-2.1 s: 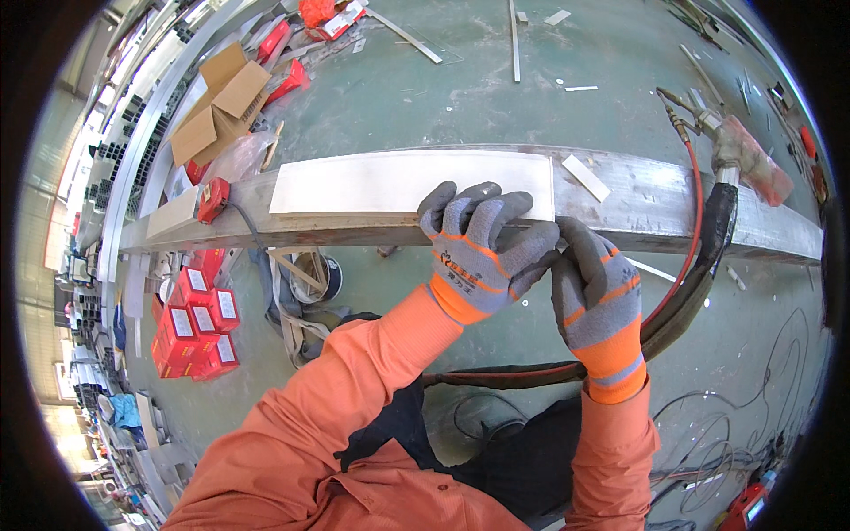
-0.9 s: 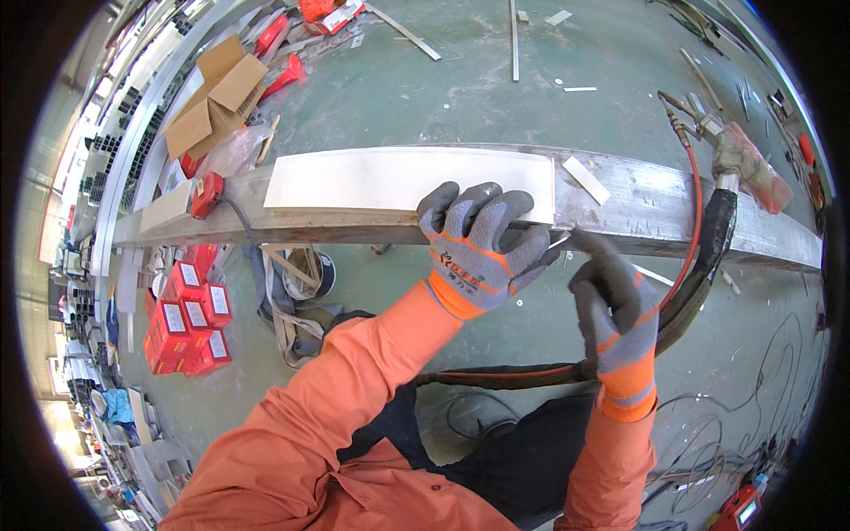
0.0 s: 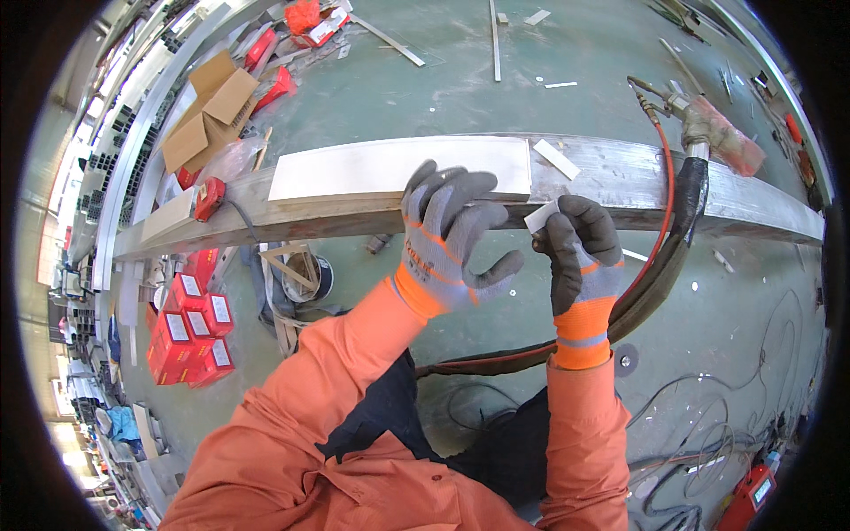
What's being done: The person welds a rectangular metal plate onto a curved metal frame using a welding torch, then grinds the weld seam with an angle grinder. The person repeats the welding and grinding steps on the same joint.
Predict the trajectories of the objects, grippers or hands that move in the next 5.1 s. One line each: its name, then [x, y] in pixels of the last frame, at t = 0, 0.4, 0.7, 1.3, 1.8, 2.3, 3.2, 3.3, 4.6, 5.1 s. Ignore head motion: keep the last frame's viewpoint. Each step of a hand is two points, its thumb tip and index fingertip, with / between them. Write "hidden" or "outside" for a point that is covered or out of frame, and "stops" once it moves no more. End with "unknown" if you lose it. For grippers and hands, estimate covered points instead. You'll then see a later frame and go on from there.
small metal strip: [541, 216] [530, 202] [530, 197] hidden hidden hidden [523, 194] [520, 193] [527, 194] [526, 196]
left hand: [506, 252]/[500, 216] [516, 235]/[523, 217] [521, 231]/[525, 209] [516, 230]/[524, 196] [520, 227]/[524, 201] [519, 222]/[515, 203] [518, 218]/[491, 135] [515, 221]/[489, 134] [520, 227]/[480, 127] [519, 227]/[483, 126]
right hand: [557, 217]/[559, 204] [538, 216]/[534, 205] [537, 211]/[534, 203] [538, 204]/[530, 199] [542, 216]/[533, 202] [558, 278]/[560, 221] [539, 248]/[531, 186] [536, 247]/[529, 186] [530, 251]/[526, 192] [528, 251]/[528, 189]

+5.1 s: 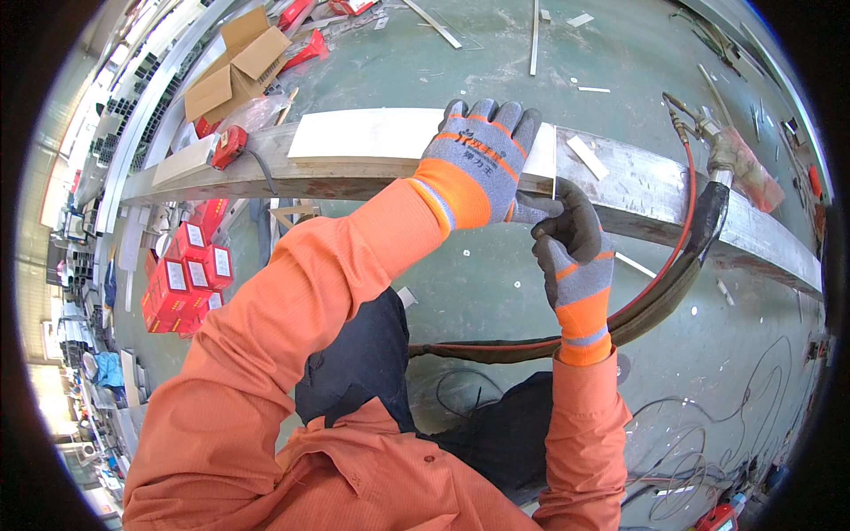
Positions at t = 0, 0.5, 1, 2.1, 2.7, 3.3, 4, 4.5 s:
small metal strip: [554, 189] [565, 204] [565, 206] [563, 206] [556, 206] [540, 202] [572, 209] [573, 208]
welding torch with hose: [725, 153] [725, 153] [725, 153] [725, 153] [725, 153] [725, 153] [819, 265] [736, 291]
left hand: [542, 217]/[522, 114] [552, 233]/[532, 123] [553, 235]/[532, 125] [548, 237]/[531, 130] [538, 232]/[521, 125] [526, 220]/[523, 128] [561, 236]/[543, 132] [559, 229]/[541, 128]
right hand: [548, 242]/[556, 182] [554, 245]/[564, 201] [554, 240]/[568, 202] [560, 241]/[568, 198] [673, 380]/[675, 376] [703, 331]/[698, 321] [773, 328]/[760, 304] [768, 364]/[732, 356]

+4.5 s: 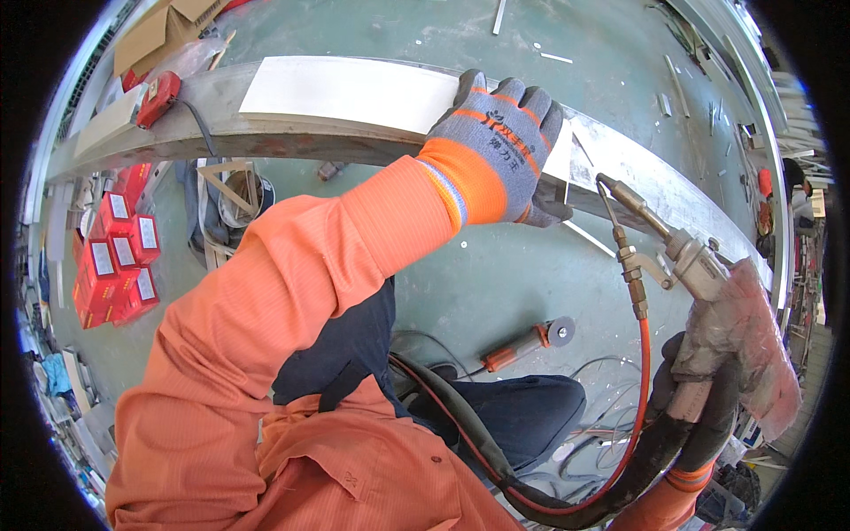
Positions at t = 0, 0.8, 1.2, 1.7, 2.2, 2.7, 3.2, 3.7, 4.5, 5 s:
long rectangular metal plate: [409, 100] [410, 97] [409, 97] [411, 96] [436, 108] [425, 117] [407, 114] [400, 112] stops
small metal strip: [566, 191] [570, 190] [569, 190] [569, 191] [568, 191] [588, 114] [566, 115] [567, 113] hidden hidden
welding torch with hose: [717, 299] [704, 296] [702, 293] [699, 301] [790, 394] [785, 381] [718, 260] [700, 226] [695, 223] [693, 232]
left hand: [545, 208]/[540, 102] [541, 204]/[543, 104] [540, 202]/[543, 102] [554, 199]/[547, 107] [440, 156]/[475, 51] [403, 100]/[395, 73] [459, 166]/[453, 74] [445, 160]/[450, 76] [441, 153]/[453, 74] [437, 152]/[452, 72]
right hand: [732, 357]/[700, 345] [729, 350]/[689, 334] [720, 353]/[685, 330] [708, 358]/[695, 330] [776, 405]/[748, 360] [756, 420]/[738, 361] [682, 323]/[691, 282] [705, 282]/[678, 263] [685, 289]/[692, 247] [688, 294]/[691, 255]

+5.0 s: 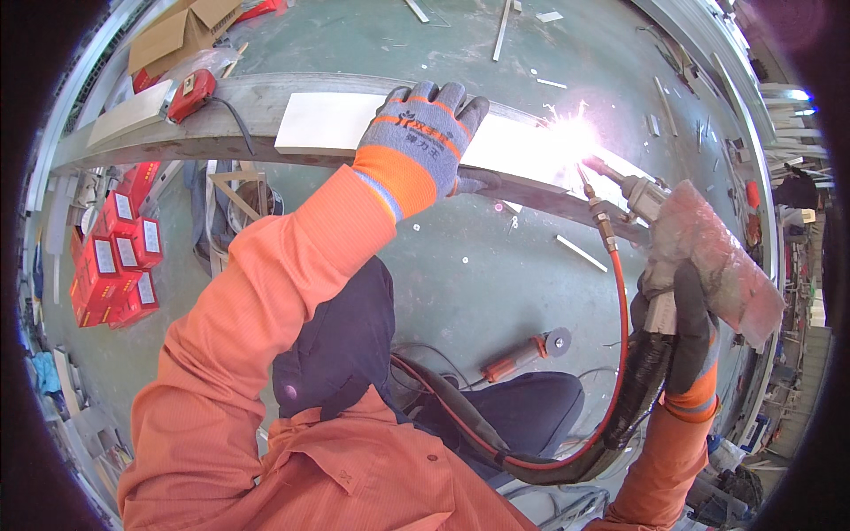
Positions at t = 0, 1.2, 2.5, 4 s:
long rectangular metal plate: [422, 130] [531, 137] [550, 107] [450, 125]
welding torch with hose: [673, 226] [679, 259] [672, 272] [709, 298]
left hand: [455, 167]/[472, 97] [534, 78]/[566, 55] [597, 74]/[592, 67] [469, 174]/[473, 114]
right hand: [675, 282]/[675, 250] [670, 289]/[643, 272] [646, 274]/[617, 269] [706, 326]/[674, 296]

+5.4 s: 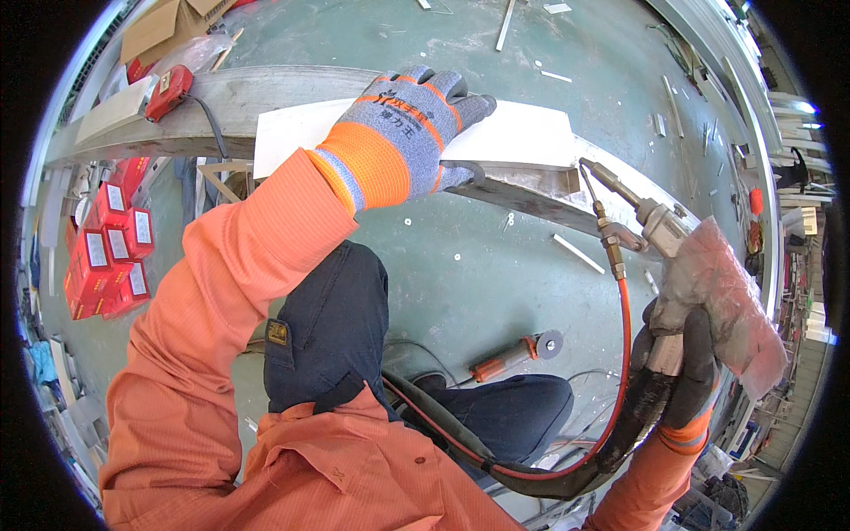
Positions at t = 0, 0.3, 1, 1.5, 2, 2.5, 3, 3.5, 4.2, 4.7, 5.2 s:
long rectangular metal plate: [422, 130] [420, 129] [420, 129] [423, 125] [409, 129] [410, 124] [380, 138] [384, 141] [384, 141] [384, 141] [400, 152]
small metal strip: [574, 181] [573, 179] [569, 174] [567, 171] [560, 171] [559, 168] [512, 56] [516, 56] [516, 56] [516, 56] [503, 56]
welding torch with hose: [691, 265] [685, 261] [686, 281] [771, 259] [691, 178] [697, 185] stops
orange angle grinder: [514, 356] [514, 356] [514, 356] [514, 356] [514, 356] [514, 356] [514, 356] [556, 358] outside hidden [538, 523]
left hand: [464, 162]/[478, 98] [464, 164]/[478, 100] [465, 160]/[478, 97] [461, 164]/[468, 94] [447, 175]/[464, 95] [426, 174]/[443, 96] [391, 109]/[355, 39] [293, 352]/[290, 316] [563, 413]/[584, 343] [481, 421]/[495, 347] [388, 185]/[335, 143]
right hand: [691, 317]/[680, 292] [694, 315]/[682, 287] [695, 330]/[677, 301] [762, 260]/[722, 229] [661, 187]/[661, 187] [653, 295]/[668, 284] [523, 352]/[529, 356] [522, 343]/[529, 346] [636, 369]/[647, 333] [597, 322]/[587, 282] [571, 304]/[573, 279]

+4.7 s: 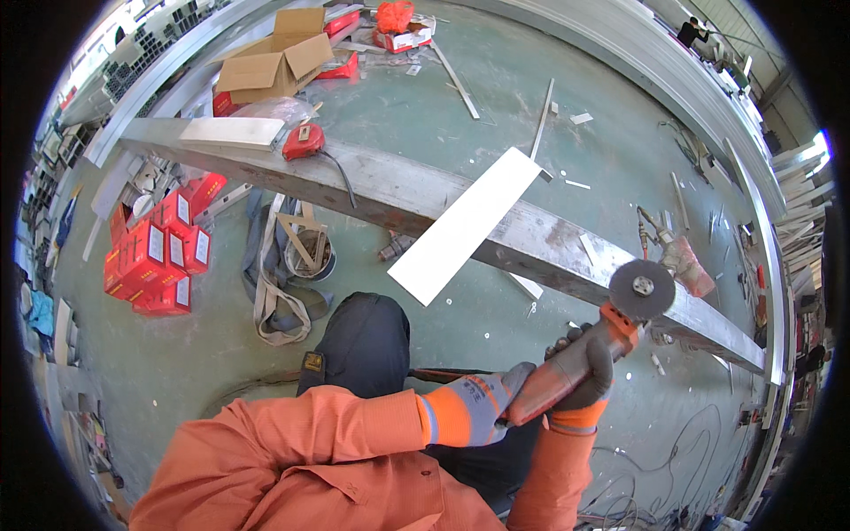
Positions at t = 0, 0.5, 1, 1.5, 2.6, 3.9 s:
long rectangular metal plate: [467, 224] [471, 235] [478, 243] [485, 238] stops
small metal strip: [546, 175] [538, 175] [528, 157] hidden hidden hidden
orange angle grinder: [582, 356] [569, 353] [558, 304] [537, 269] [535, 249] [532, 245]
left hand: [511, 430]/[524, 372] [462, 255]/[425, 222] [479, 227]/[457, 248] [491, 234]/[473, 248] [481, 238]/[466, 246] [486, 236]/[466, 247]
right hand: [596, 347]/[589, 327] [577, 336]/[579, 325] [578, 274]/[564, 274] [553, 238]/[548, 241] [538, 218]/[540, 220] [535, 215]/[538, 220]

